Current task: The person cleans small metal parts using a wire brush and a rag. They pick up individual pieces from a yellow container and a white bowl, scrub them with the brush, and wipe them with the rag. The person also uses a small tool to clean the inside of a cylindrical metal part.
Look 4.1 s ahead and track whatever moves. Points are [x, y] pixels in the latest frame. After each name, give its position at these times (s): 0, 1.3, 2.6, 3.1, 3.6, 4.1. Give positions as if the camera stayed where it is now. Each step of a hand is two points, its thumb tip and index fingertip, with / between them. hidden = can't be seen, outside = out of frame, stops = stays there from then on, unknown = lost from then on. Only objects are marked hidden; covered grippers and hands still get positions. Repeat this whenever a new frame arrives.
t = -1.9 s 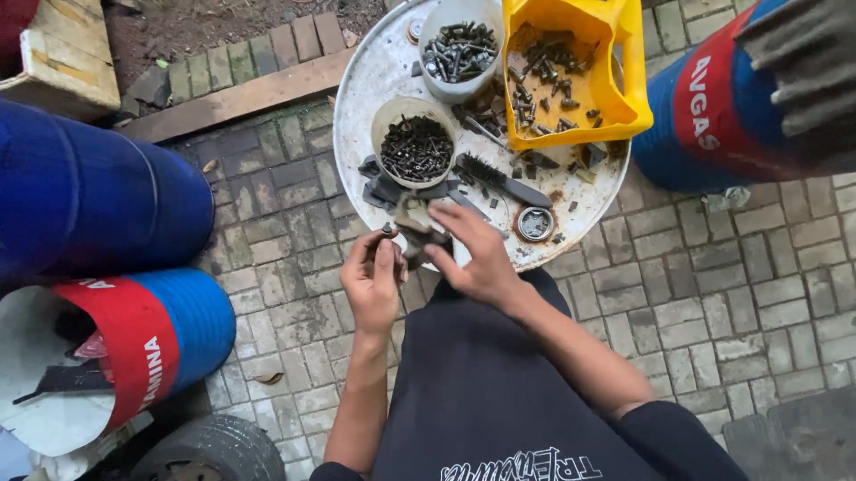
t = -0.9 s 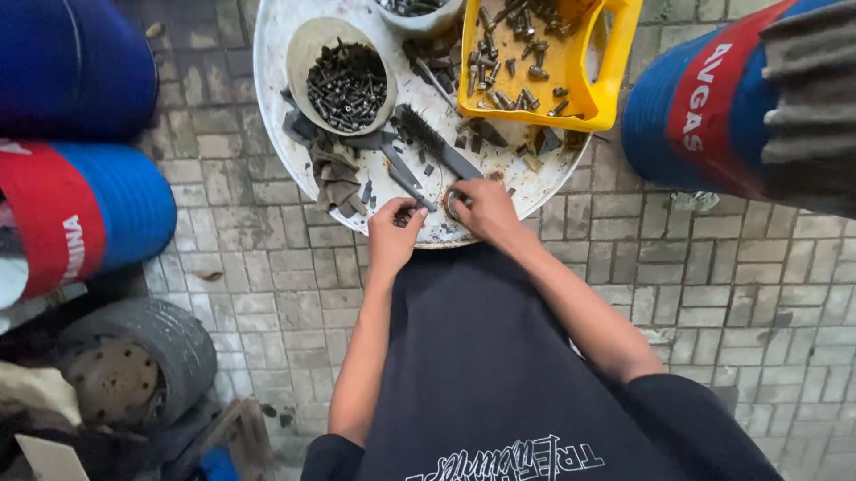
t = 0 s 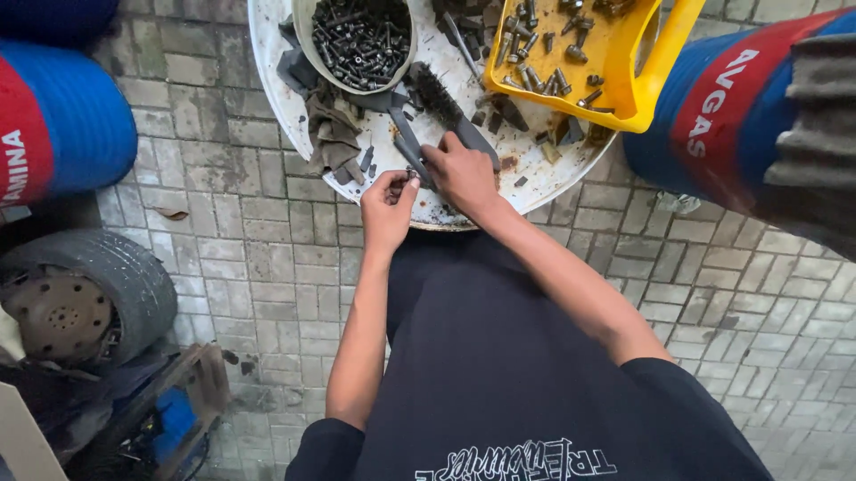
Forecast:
dark metal bolt: [400, 186] [383, 181] [376, 299] [359, 283] [372, 280] [388, 274]
small sandpaper scrap: hidden [397, 187] [404, 283] [395, 286] [387, 275] [398, 275]
left hand: [411, 180]/[411, 176] [379, 185]/[391, 182] [379, 286]/[391, 285] [343, 282]/[367, 296] [362, 281]/[356, 297] [374, 278]/[366, 296]
right hand: [430, 165]/[431, 157] [401, 190]/[404, 183] [402, 294]/[410, 269] [400, 291]/[405, 278] [382, 271]/[398, 269] [394, 275]/[407, 278]

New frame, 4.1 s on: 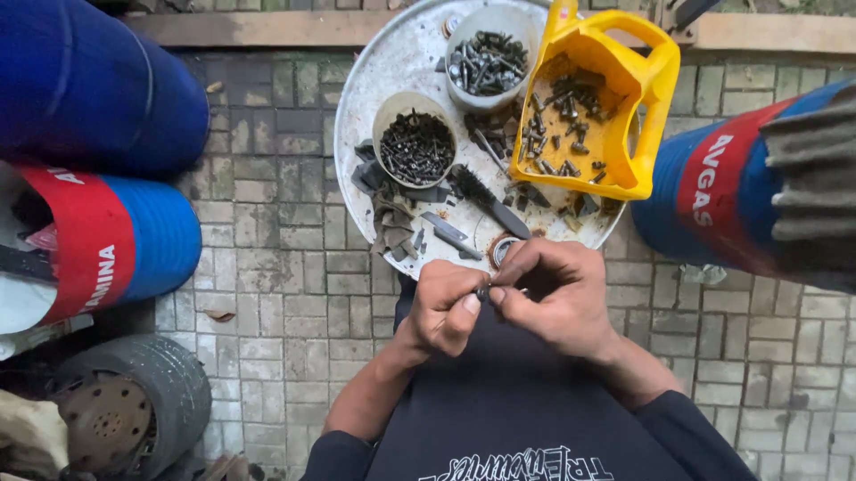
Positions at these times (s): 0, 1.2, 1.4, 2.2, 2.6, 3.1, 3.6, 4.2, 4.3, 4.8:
dark metal bolt: [480, 291] [499, 282] [500, 280] [488, 278] [499, 284] [491, 283] [504, 291] stops
left hand: [473, 290]/[461, 314] [504, 285]/[474, 300] [503, 278]/[474, 295] [492, 277]/[466, 292] [499, 286]/[471, 297] [492, 289]/[461, 300] [500, 292]/[473, 305] [505, 281]/[472, 296] [495, 279]/[467, 296] [501, 290]/[477, 296]
right hand: [488, 288]/[498, 289] [509, 272]/[515, 283] [510, 272]/[521, 281] [520, 280]/[531, 289] [509, 280]/[518, 290] [516, 290]/[524, 298] [509, 288]/[524, 296] [508, 288]/[518, 296] [518, 280]/[531, 283] [512, 282]/[523, 287]

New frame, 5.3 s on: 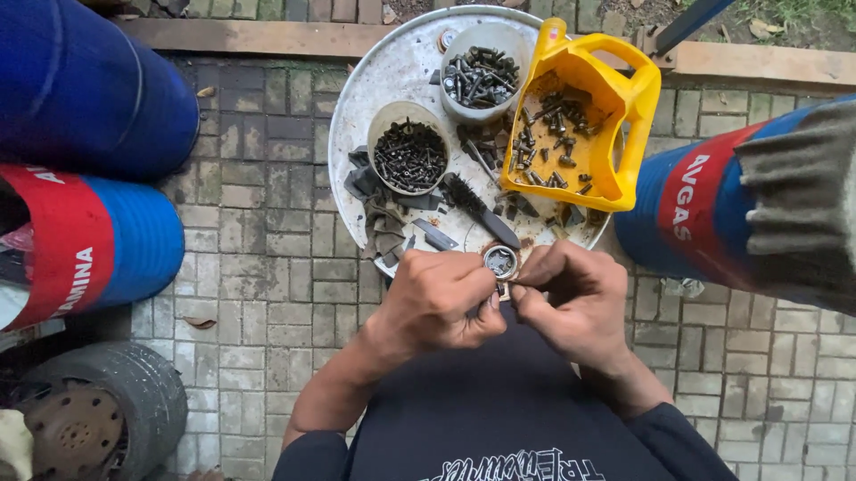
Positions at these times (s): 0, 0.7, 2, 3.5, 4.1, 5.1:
left hand: [496, 291]/[471, 303] [496, 289]/[473, 299] [497, 286]/[470, 307] [490, 276]/[465, 319] [492, 275]/[468, 319] [485, 272]/[456, 319]

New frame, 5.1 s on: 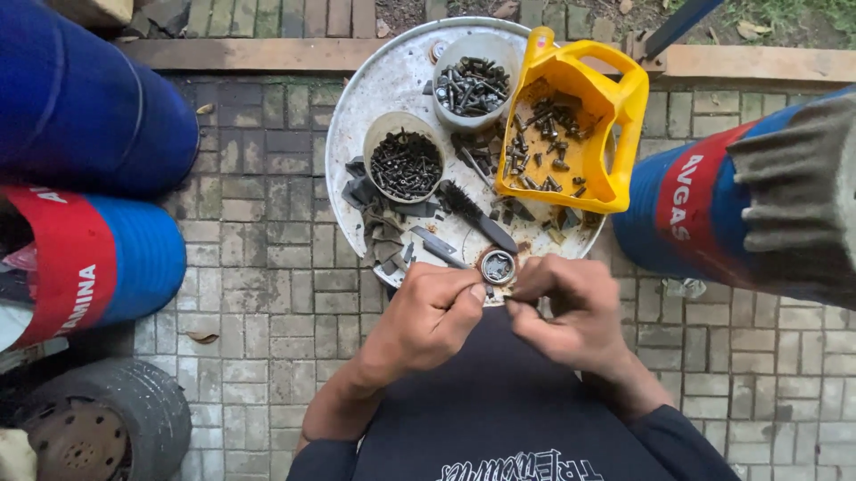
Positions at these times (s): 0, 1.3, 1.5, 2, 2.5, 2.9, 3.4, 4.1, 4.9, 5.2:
dark metal bolt: [487, 290] [491, 302] [477, 297] [471, 287] [476, 285] [475, 279] [471, 277] [471, 274] [459, 264] [460, 270]
small sandpaper scrap: hidden [499, 305] [503, 299] [515, 298] [503, 291] [499, 289] [501, 288] [501, 282] [494, 271] [498, 281]
left hand: [480, 273]/[454, 321] [480, 289]/[460, 332] [488, 301]/[490, 307] [483, 295]/[496, 283] [488, 287]/[495, 276] [488, 281]/[494, 273] [484, 277]/[490, 275] [489, 274]/[488, 271] [472, 264]/[476, 263] [475, 272]/[475, 269]
right hand: [503, 298]/[514, 305] [496, 307]/[493, 296] [499, 302]/[504, 291] [523, 299]/[516, 291] [501, 297]/[509, 296] [501, 289]/[507, 290] [506, 285]/[510, 286] [505, 277]/[513, 278] [507, 269]/[509, 261] [498, 289]/[511, 291]

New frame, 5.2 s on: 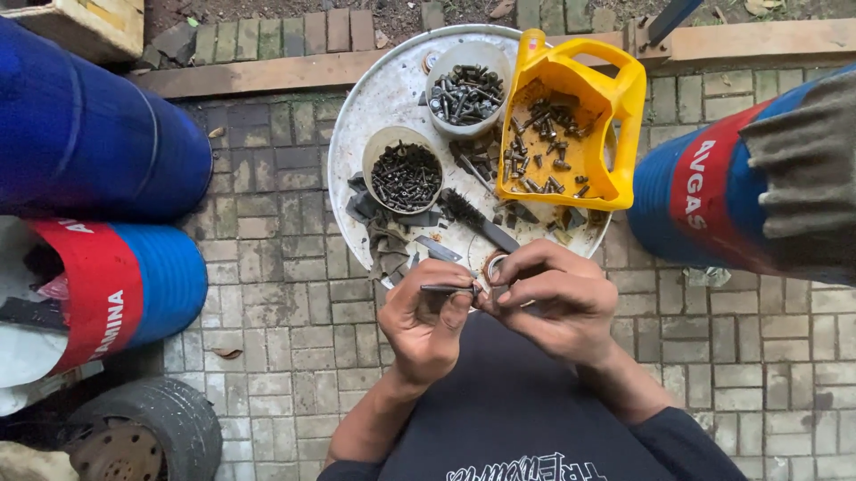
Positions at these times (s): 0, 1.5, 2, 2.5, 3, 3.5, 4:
dark metal bolt: [448, 287] [454, 302] [458, 309] [460, 304] stops
left hand: [462, 289]/[464, 285] [474, 302]/[471, 300] [480, 304]/[476, 303] [481, 302]/[477, 303] [478, 296]/[475, 299] stops

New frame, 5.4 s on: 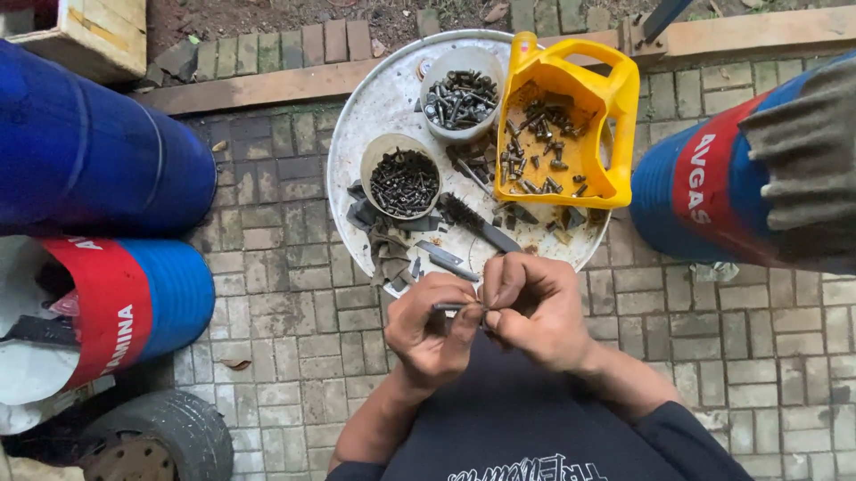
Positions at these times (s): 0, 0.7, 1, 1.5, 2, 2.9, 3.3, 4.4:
dark metal bolt: [456, 307] [448, 308] [449, 305] [444, 296] [445, 299] [438, 293] stops
small sandpaper scrap: [486, 318] [487, 319] [487, 315] [476, 300] [477, 307] [494, 278] [481, 290] [475, 292]
left hand: [477, 303]/[471, 305] [466, 304]/[466, 305] [469, 303]/[467, 305] [463, 288]/[462, 296] [464, 289]/[464, 300] [456, 286]/[463, 304] [452, 278]/[458, 299] [456, 278]/[458, 299]
right hand: [479, 313]/[502, 311] [484, 315]/[508, 308] [483, 308]/[507, 305] [474, 294]/[494, 297] [474, 304]/[496, 304] [495, 275]/[513, 275] [479, 289]/[494, 286] [471, 290]/[486, 294]

